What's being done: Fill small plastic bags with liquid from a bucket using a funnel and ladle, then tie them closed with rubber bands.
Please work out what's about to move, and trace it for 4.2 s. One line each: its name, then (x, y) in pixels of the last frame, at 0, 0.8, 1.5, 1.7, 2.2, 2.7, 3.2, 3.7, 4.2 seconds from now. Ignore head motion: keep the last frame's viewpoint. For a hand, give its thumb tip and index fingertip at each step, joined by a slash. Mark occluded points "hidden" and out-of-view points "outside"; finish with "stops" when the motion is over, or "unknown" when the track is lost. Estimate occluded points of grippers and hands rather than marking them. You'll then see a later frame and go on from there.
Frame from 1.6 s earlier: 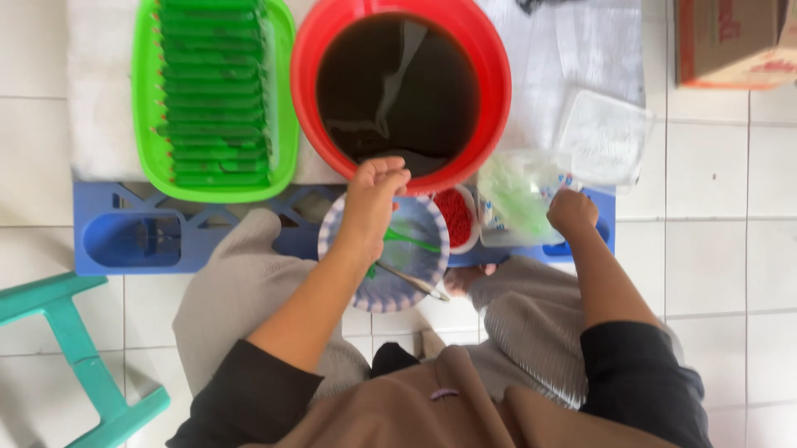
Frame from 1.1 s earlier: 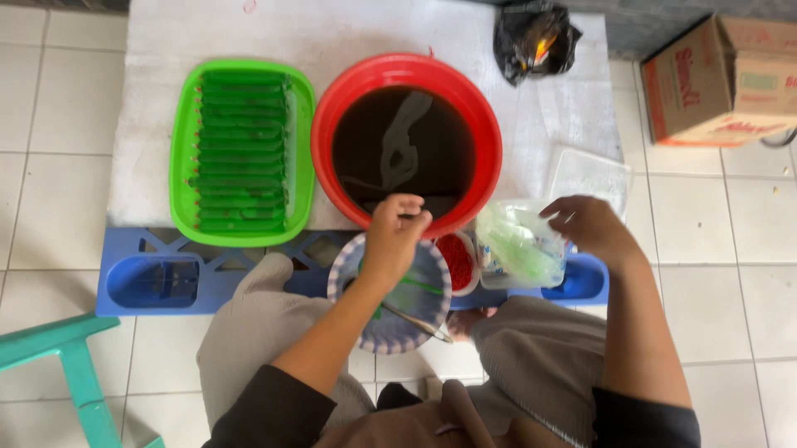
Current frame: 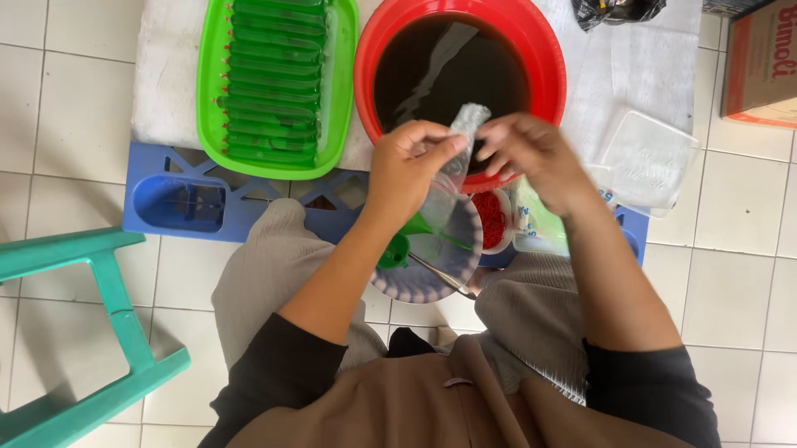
small clear plastic bag: (453, 159) (427, 129) (452, 117) (451, 120) (442, 135) (419, 119) (396, 114) (396, 105) hidden
green plastic funnel: (394, 251) (404, 223) (527, 66) (511, 76) (479, 88) (454, 65) (409, 44) (384, 7) outside
green plastic ladle: (430, 229) (430, 229) (430, 229) (430, 229) (430, 229) (430, 229) (430, 229) (425, 221) (455, 161)
left hand: (468, 148)/(460, 138) (447, 112)/(433, 111) (449, 134)/(440, 130) (449, 135)/(441, 131) (467, 132)/(452, 116) (446, 111)/(440, 93) (424, 99)/(414, 80) (403, 70)/(391, 50) (442, 45)/(432, 26)
right hand: (491, 137)/(480, 140) (426, 236)/(418, 228) (545, 110)/(548, 100) (534, 125)/(530, 111) (507, 127)/(493, 112) (503, 113)/(512, 77) (437, 212)/(434, 206) (456, 228)/(455, 233) (485, 172)/(481, 166)

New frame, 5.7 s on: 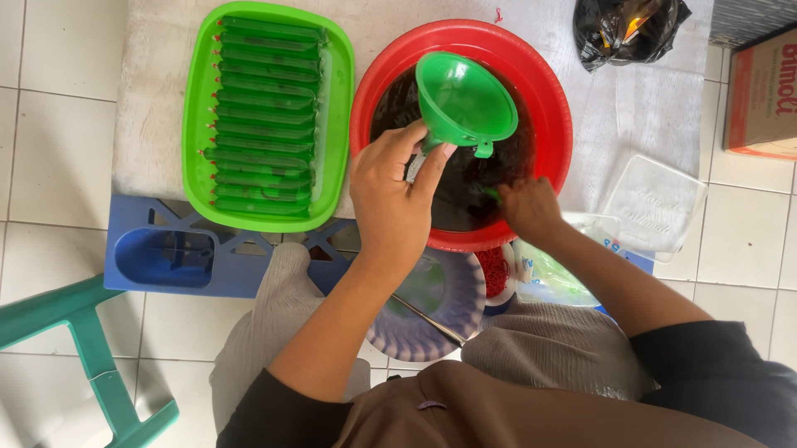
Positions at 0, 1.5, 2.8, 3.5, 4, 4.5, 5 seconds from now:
small clear plastic bag: (415, 164) (410, 162) (423, 168) (394, 151) (400, 152) (399, 152) (394, 150)
green plastic funnel: (464, 102) (456, 96) (471, 110) (435, 81) stops
green plastic ladle: (491, 193) (457, 158) hidden hidden (454, 200) (465, 194) (475, 188)
left hand: (450, 144)/(440, 126) (443, 136)/(434, 117) (457, 148)/(447, 127) (425, 124)/(412, 105) stops
right hand: (507, 202)/(506, 198) (474, 173)/(476, 172) (511, 112)/(510, 117) (427, 168)/(430, 168) (475, 209)/(475, 207) (465, 132)/(465, 134) (500, 123)/(497, 122)

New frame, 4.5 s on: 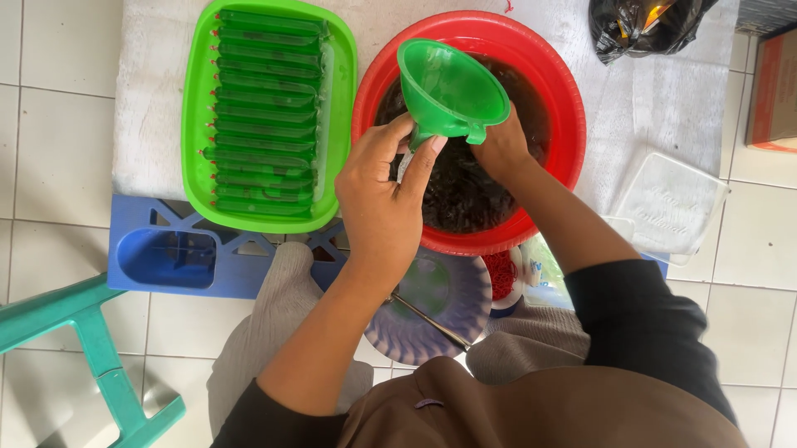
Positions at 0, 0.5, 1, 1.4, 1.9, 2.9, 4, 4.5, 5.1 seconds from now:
green plastic funnel: (451, 91) (448, 89) (451, 94) (453, 92) (453, 93) (455, 95) (449, 104) (451, 115) (440, 125)
green plastic ladle: (474, 197) (486, 191) (498, 184) (438, 208) (450, 198) (473, 178) (503, 133) (457, 202) (444, 175)
left hand: (437, 137)/(426, 116) (434, 141)/(424, 119) (436, 145)/(424, 123) (437, 145)/(426, 123) (434, 146)/(423, 123) (440, 149)/(425, 127) (431, 151)/(420, 130) (442, 164)/(427, 148) (435, 173)/(413, 160)
right hand: (475, 131)/(475, 132) (511, 120)/(509, 119) (517, 193)/(516, 197) (451, 216)/(456, 214) (441, 133)/(442, 132) (489, 195)/(495, 191) (519, 141)/(526, 143) (480, 203)/(487, 204) (486, 191)/(485, 196)

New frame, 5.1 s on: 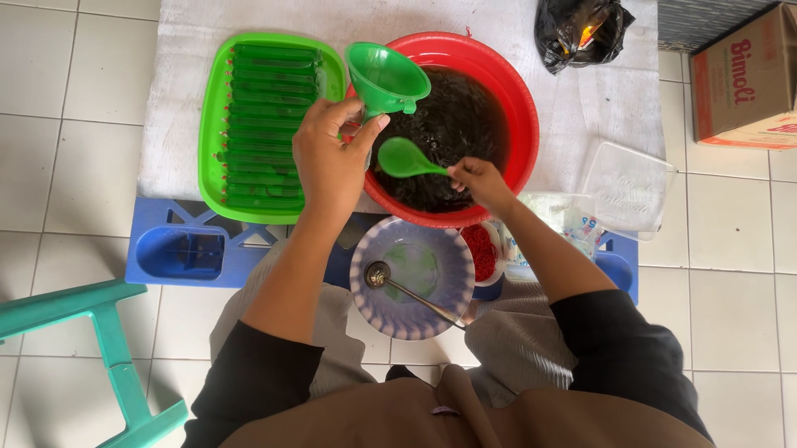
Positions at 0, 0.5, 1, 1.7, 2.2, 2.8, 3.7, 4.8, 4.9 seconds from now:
green plastic funnel: (386, 80) (430, 102) (442, 113) (428, 90) (420, 82) (381, 60) (439, 101) (420, 92) (419, 90)
green plastic ladle: (415, 162) (504, 79) (489, 94) (474, 72) (444, 176) (420, 172) (513, 57) (454, 94) (456, 74)
left hand: (386, 118)/(369, 109) (420, 139)/(409, 127) (436, 141)/(431, 129) (420, 127)/(418, 111) (411, 116)/(405, 101) (376, 100)/(368, 87) (430, 137)/(426, 124) (414, 131)/(412, 124) (412, 129)/(410, 122)
right hand: (451, 172)/(451, 178) (558, 103)/(553, 116) (554, 115)/(555, 128) (541, 112)/(545, 109) (470, 181)/(473, 176) (459, 175)/(459, 180) (581, 80)/(581, 98) (511, 118)/(521, 121) (526, 105)/(536, 109)

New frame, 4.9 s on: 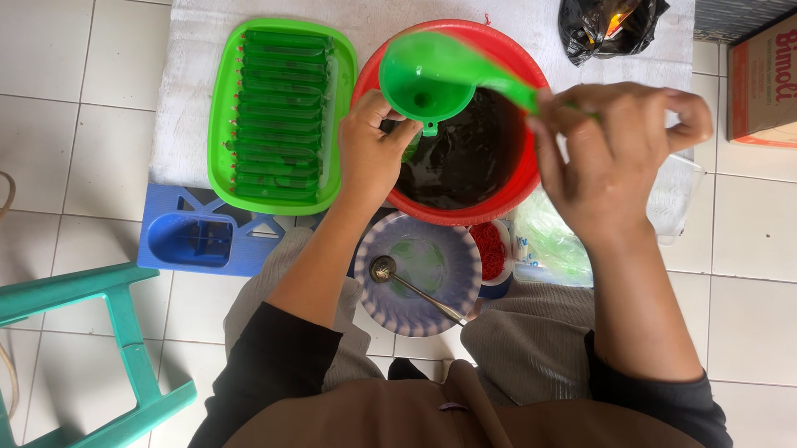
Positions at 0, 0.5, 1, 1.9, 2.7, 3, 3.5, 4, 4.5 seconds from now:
green plastic funnel: (427, 81) (422, 73) (410, 65) (432, 81) (446, 99) (442, 96) (436, 88) (433, 78) (428, 77)
green plastic ladle: (464, 66) (468, 137) (431, 185) (501, 59) (488, 68) (476, 72) (468, 74) (500, 83) (437, 187)
left hand: (419, 122)/(416, 114) (415, 111)/(411, 102) (405, 101)/(401, 100) (424, 113)/(418, 111) (436, 125)/(432, 118) (433, 122)/(428, 118) (427, 117)/(425, 112) (425, 116)/(423, 109) (419, 111)/(417, 103)
right hand: (539, 101)/(550, 105) (494, 154)/(501, 146) (462, 182)/(464, 189) (562, 79)/(559, 85) (565, 84)/(564, 95) (551, 94)/(554, 94) (530, 110)/(543, 107) (522, 116)/(529, 104) (468, 184)/(466, 186)

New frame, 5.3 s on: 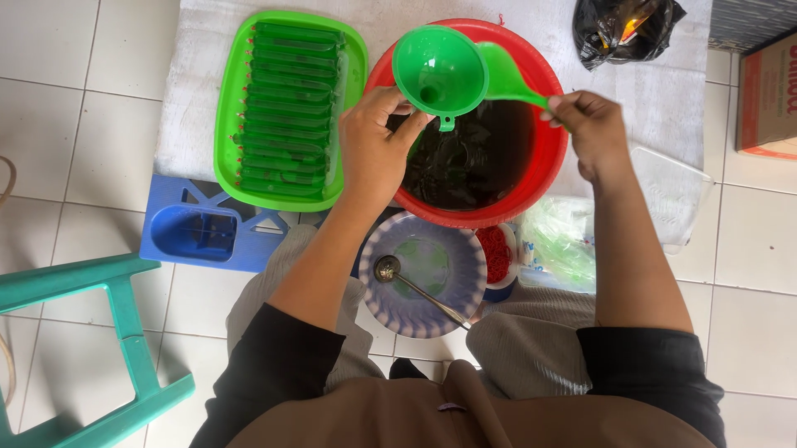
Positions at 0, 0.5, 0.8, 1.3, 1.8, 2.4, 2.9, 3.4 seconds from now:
green plastic funnel: (440, 72) (458, 84) (455, 86) (453, 88) (454, 81) (464, 83) (456, 86) (462, 95)
green plastic ladle: (507, 81) (544, 30) (513, 51) (500, 57) (516, 41) (492, 158) (434, 256) (427, 269)
left hand: (431, 111)/(427, 103) (447, 119)/(445, 110) (445, 118)/(444, 107) (444, 116)/(442, 107) (443, 116)/(441, 104) (451, 117)/(448, 106) (442, 116)/(440, 107) (448, 130)/(449, 116)
right hand: (550, 103)/(548, 105) (618, 57)/(613, 63) (594, 70)/(592, 84) (577, 82)/(584, 84) (601, 70)/(593, 80) (537, 179)/(527, 166) (464, 264)/(459, 253) (496, 158)/(518, 153)

